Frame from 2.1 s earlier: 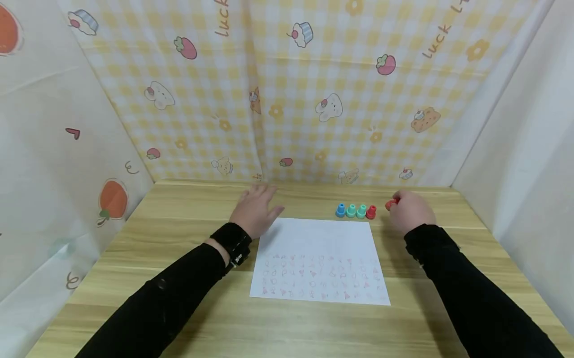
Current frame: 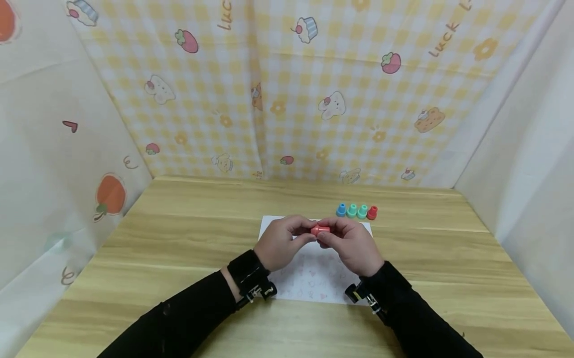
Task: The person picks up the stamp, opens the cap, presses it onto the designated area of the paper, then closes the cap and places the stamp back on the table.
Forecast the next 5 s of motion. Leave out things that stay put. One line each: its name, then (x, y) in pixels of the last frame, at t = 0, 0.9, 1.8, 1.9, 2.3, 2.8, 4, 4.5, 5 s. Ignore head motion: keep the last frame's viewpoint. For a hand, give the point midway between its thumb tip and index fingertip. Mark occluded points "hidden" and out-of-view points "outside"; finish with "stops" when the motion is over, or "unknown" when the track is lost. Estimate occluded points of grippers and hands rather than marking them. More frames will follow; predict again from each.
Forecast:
coral red stamp: (322, 230) (319, 234) (342, 221) (346, 218) (366, 216) (369, 220) stops
coral red stamp cap: (314, 230) (312, 234) (298, 224) stops
left hand: (315, 234) (313, 238) (299, 229) stops
right hand: (313, 233) (312, 235) (336, 220) (342, 219) (362, 215) (364, 223) stops

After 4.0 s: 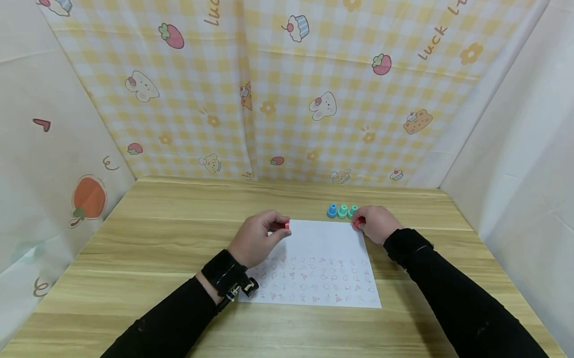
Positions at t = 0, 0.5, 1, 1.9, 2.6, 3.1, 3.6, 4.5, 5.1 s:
coral red stamp: (359, 223) (358, 223) (357, 224) (358, 224) (358, 224) (357, 225) (357, 225) (360, 214) (321, 231)
right hand: (355, 226) (355, 227) (354, 227) (353, 227) (354, 227) (354, 227) (354, 227) (353, 218) (319, 233)

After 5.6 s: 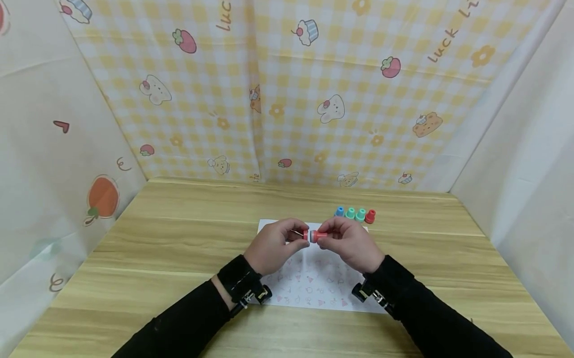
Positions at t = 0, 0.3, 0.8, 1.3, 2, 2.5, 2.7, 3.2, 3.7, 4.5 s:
coral red stamp: (317, 236) (317, 237) (317, 238) (316, 239) (315, 242) (334, 233) (373, 218) (394, 218) (388, 217) (387, 217)
coral red stamp cap: (306, 236) (306, 237) (308, 238) (308, 238) (308, 241) (327, 234) (366, 220) (390, 222) (384, 221) hidden
left hand: (307, 238) (308, 240) (309, 242) (309, 243) (309, 246) (307, 237) (295, 230) (284, 223) (281, 224) unknown
right hand: (316, 240) (314, 241) (312, 242) (311, 243) (309, 245) (330, 235) (367, 220) (390, 215) (385, 215) (375, 213)

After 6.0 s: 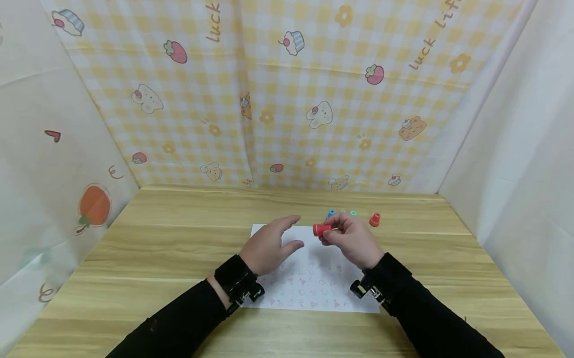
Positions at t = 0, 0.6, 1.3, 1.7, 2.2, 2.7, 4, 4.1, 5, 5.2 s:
red stamp: (323, 230) (312, 239) (312, 241) (312, 241) (312, 241) (320, 235) (357, 228) (358, 230) stops
red stamp cap: (316, 230) (305, 239) (304, 241) (304, 241) (303, 241) (297, 235) (288, 231) stops
left hand: (298, 231) (308, 243) (306, 245) (305, 246) (304, 245) (298, 239) (289, 235) stops
right hand: (321, 232) (309, 242) (304, 244) (303, 244) (304, 243) (315, 237) (355, 229) (354, 232) (354, 237) (354, 237)

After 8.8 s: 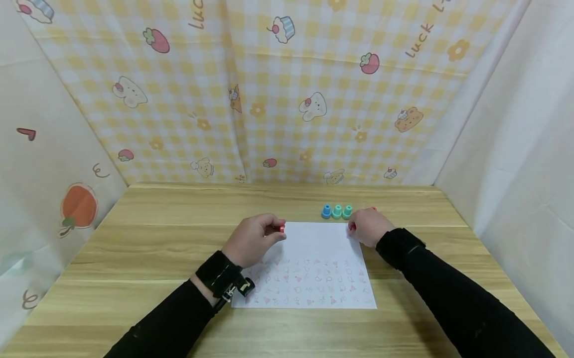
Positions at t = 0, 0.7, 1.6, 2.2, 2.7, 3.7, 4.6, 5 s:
red stamp: (352, 230) (349, 211) (315, 229) (311, 232) (309, 234) (308, 236) (334, 219) (357, 203)
red stamp cap: (282, 229) (284, 227) (298, 229) (303, 232) (304, 234) (302, 236) (329, 222) (352, 206)
left hand: (283, 234) (285, 232) (300, 232) (305, 237) (306, 237) (305, 240) (295, 231) (283, 228)
right hand: (348, 235) (345, 213) (314, 231) (309, 236) (308, 237) (306, 239) (329, 221) (354, 204)

